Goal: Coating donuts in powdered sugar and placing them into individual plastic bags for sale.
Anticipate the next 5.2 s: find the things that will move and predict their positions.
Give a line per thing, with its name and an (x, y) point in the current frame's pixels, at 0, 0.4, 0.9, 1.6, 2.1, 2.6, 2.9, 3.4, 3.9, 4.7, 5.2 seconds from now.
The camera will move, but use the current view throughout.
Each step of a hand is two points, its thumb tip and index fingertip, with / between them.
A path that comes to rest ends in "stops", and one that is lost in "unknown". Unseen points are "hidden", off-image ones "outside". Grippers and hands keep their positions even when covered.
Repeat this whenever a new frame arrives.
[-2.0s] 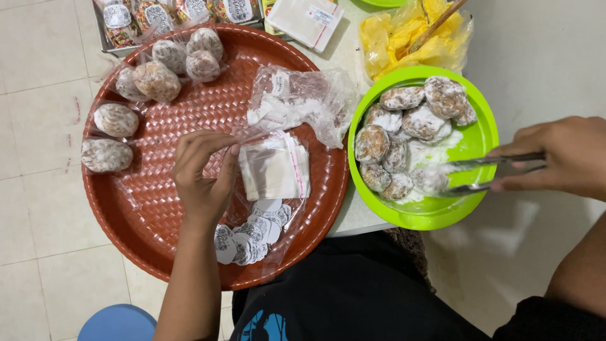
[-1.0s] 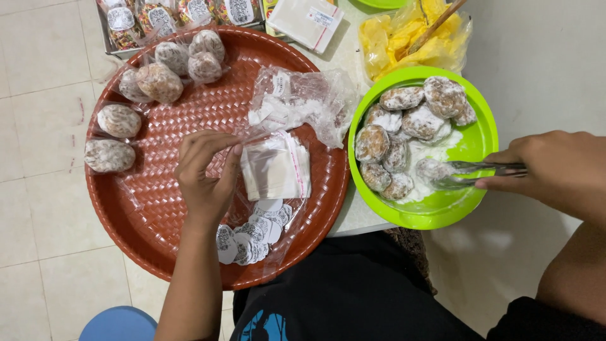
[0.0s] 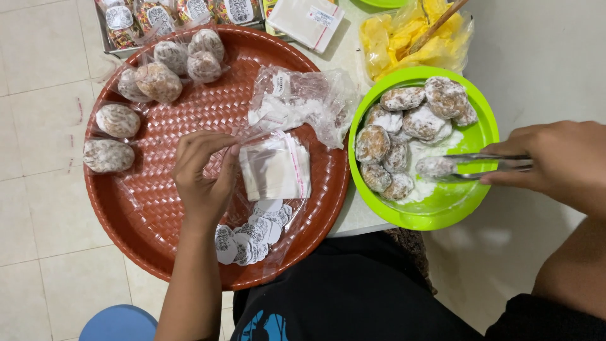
metal tongs: (485, 166) (477, 183) (486, 162) (482, 168) (482, 167) (499, 174) (484, 173) (473, 172) (470, 171) (484, 168) (492, 166)
powdered sugar donut: (435, 168) (444, 188) (441, 163) (429, 174) (429, 178) (422, 175) (430, 170) (427, 172) (430, 177) (436, 173) (442, 167)
right hand: (482, 179)/(485, 154) (485, 199)/(482, 183) (487, 177)/(490, 151) (474, 186)/(487, 154) (483, 179)/(478, 155) (510, 191)/(490, 154) (473, 186)/(486, 168) (463, 184)/(477, 166) (466, 181)/(474, 166) (484, 180)/(487, 158) (494, 177)/(491, 158)

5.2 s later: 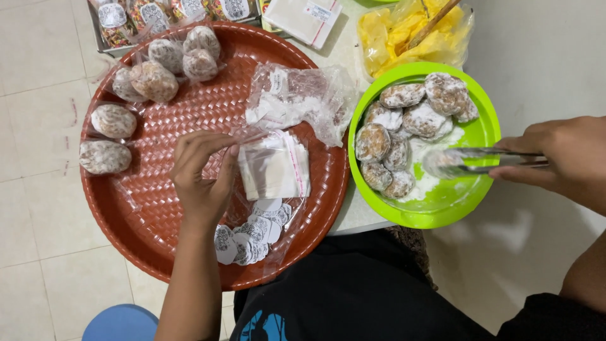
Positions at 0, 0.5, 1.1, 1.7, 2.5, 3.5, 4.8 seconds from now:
metal tongs: (492, 161) (488, 161) (480, 165) (489, 163) (492, 166) (528, 156) (504, 161)
powdered sugar donut: (442, 163) (441, 161) (440, 166) (441, 161) (450, 166) (456, 156) (460, 160)
right hand: (495, 172)/(491, 153) (484, 178)/(492, 151) (473, 178)/(486, 168) (484, 176)/(492, 154) (493, 180)/(499, 159) (539, 171)/(519, 142) (503, 178)/(508, 163)

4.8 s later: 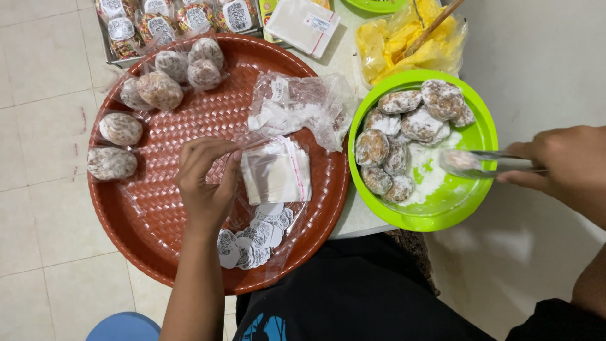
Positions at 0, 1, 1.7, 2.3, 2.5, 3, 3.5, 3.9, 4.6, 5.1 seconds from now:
metal tongs: (502, 164) (538, 182) (524, 179) (527, 180) (523, 179) (523, 177) (517, 174) (515, 174) (522, 174) (529, 173)
powdered sugar donut: (459, 163) (463, 162) (454, 161) (445, 171) (443, 172) (442, 171) (442, 176) (440, 176) (442, 165) (444, 163)
small clear plastic bag: (259, 152) (402, 156) (433, 162) (442, 170) (444, 171) (446, 172) (448, 176) (448, 177) (444, 167) (446, 165)
left hand: (242, 154)/(237, 146) (369, 155)/(372, 140) (393, 153)/(399, 144) (405, 155)/(410, 150) (410, 155)/(414, 151) (404, 156)/(435, 157) (432, 173)/(451, 164) (445, 173)/(463, 158) (422, 184)/(450, 118) (425, 183)/(457, 128)
right hand: (502, 180)/(506, 165) (540, 196)/(524, 167) (524, 191)/(512, 162) (528, 194)/(511, 164) (525, 193)/(508, 164) (525, 187)/(504, 162) (519, 182)/(503, 160) (518, 181)/(504, 162) (522, 186)/(511, 157) (528, 186)/(517, 157)

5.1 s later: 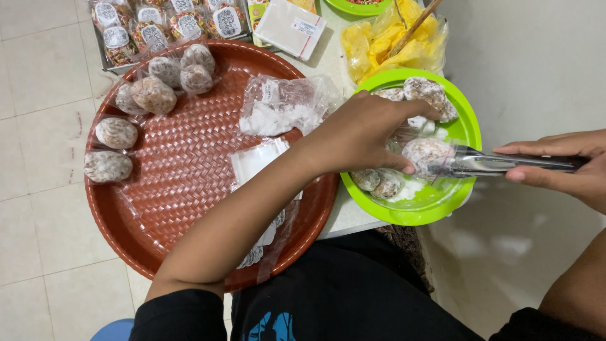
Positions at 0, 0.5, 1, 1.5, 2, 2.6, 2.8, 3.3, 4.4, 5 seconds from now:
metal tongs: (509, 164) (503, 164) (514, 165) (523, 167) (522, 164) (519, 164) (518, 165) (539, 161) (455, 185) (455, 185)
powdered sugar donut: (427, 156) (423, 158) (422, 161) (422, 155) (419, 153) (416, 151) (416, 151) (407, 147) (411, 151) (414, 163)
small clear plastic bag: (427, 157) (426, 159) (428, 161) (427, 157) (428, 155) (429, 154) (429, 155) (425, 152) (421, 145) (422, 156)
left hand: (408, 176)/(436, 121) (413, 183)/(436, 122) (410, 179)/(432, 123) (411, 173)/(427, 111) (416, 177)/(429, 104) (426, 182)/(443, 104) (427, 183)/(447, 103) (422, 178)/(432, 104) (430, 175)/(429, 113) (431, 184)/(428, 109)
right hand: (509, 177)/(498, 149) (503, 177)/(490, 149) (520, 180)/(504, 151) (531, 181)/(514, 154) (535, 177)/(516, 153) (533, 179)/(521, 151) (531, 182)/(520, 151) (552, 179)/(548, 152) (440, 153)/(452, 130) (441, 139)/(439, 127)

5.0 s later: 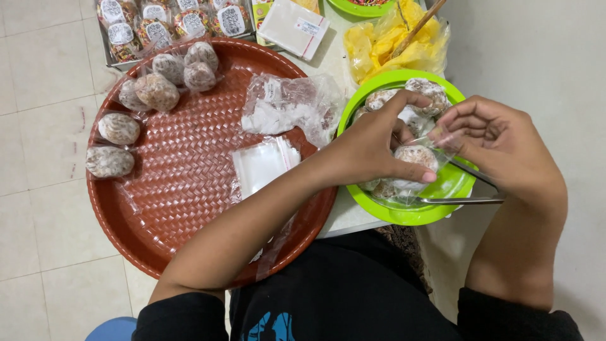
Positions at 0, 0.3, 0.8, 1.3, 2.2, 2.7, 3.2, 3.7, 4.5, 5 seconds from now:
powdered sugar donut: (415, 163) (417, 165) (413, 163) (414, 161) (437, 150) (429, 136) (426, 131) (426, 127) (426, 123) (421, 125)
small clear plastic bag: (423, 156) (426, 158) (422, 155) (422, 153) (439, 147) (433, 129) (432, 120) (432, 116) (431, 111) (428, 112)
left hand: (432, 184)/(429, 110) (437, 184)/(435, 107) (431, 182)/(429, 110) (430, 180)/(437, 125) (433, 137)/(432, 137) (426, 111)/(418, 111) (424, 106)/(412, 105) (423, 104)/(410, 104) (424, 107)/(409, 67) (419, 106)/(407, 67)
right hand: (442, 139)/(440, 128) (435, 150)/(436, 129) (463, 130)/(462, 126) (462, 155)/(448, 119) (467, 136)/(474, 132) (459, 130)/(458, 116) (452, 115)/(452, 123) (448, 110)/(449, 118) (465, 101)/(461, 109) (454, 105)/(450, 114)

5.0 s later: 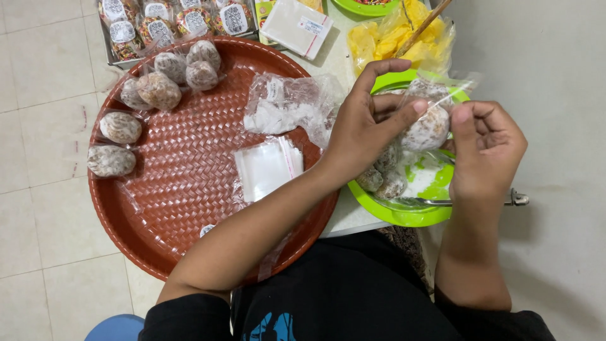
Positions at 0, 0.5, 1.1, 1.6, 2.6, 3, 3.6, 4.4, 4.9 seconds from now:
powdered sugar donut: (425, 127) (425, 123) (415, 155) (412, 168) (413, 173) (411, 165) (411, 164) (165, 125) (130, 121)
small clear plastic bag: (432, 114) (430, 114) (427, 147) (420, 160) (419, 165) (418, 158) (418, 156) (166, 122) (131, 120)
left hand: (423, 108)/(411, 68) (416, 101)/(412, 98) (420, 128)/(416, 128) (427, 140)/(419, 143) (431, 145)/(417, 145) (425, 134)/(410, 138) (421, 136)/(412, 135) (144, 117)/(138, 115) (107, 124)/(106, 132)
right hand: (459, 107)/(454, 116) (463, 107)/(464, 117) (477, 108)/(466, 107) (435, 147)/(440, 135) (431, 142)/(443, 124) (478, 122)/(472, 119) (515, 124)/(495, 100) (483, 126)/(505, 118) (469, 122)/(477, 112)

